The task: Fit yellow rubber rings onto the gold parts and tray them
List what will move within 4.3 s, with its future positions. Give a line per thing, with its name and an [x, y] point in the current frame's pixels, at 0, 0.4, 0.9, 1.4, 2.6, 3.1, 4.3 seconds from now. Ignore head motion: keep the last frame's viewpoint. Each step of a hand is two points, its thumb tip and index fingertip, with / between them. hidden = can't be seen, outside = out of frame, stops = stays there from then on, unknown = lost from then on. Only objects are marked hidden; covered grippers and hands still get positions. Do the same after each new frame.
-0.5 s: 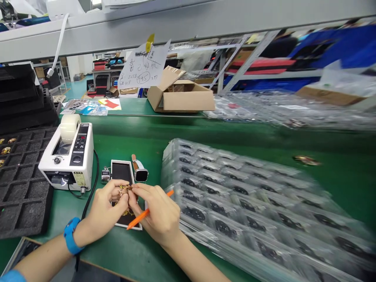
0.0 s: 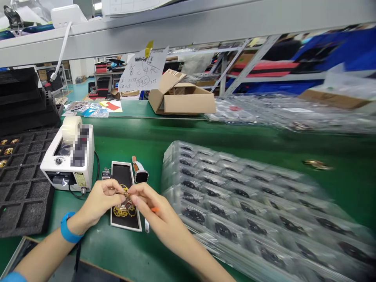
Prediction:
gold watch case: [127, 201] [123, 198] [122, 195] [122, 193] [127, 190] [127, 193] [131, 193]
orange plastic pry stick: [154, 210] [150, 221] [151, 212] [152, 203] [162, 206] [157, 199] [155, 198]
piece of clear tape: hidden hidden hidden hidden hidden [79, 170] [126, 188]
left hand: [131, 198]/[124, 197] [125, 204]/[121, 200] [134, 201]/[126, 199] [136, 196]/[127, 198] [66, 188]/[73, 188] [85, 176]/[85, 185] [124, 189]/[119, 200]
right hand: [134, 195]/[129, 200] [132, 200]/[133, 210] [132, 196]/[137, 212] [133, 190]/[139, 210] [130, 196]/[131, 205] [136, 191]/[131, 197] [139, 189]/[137, 199]

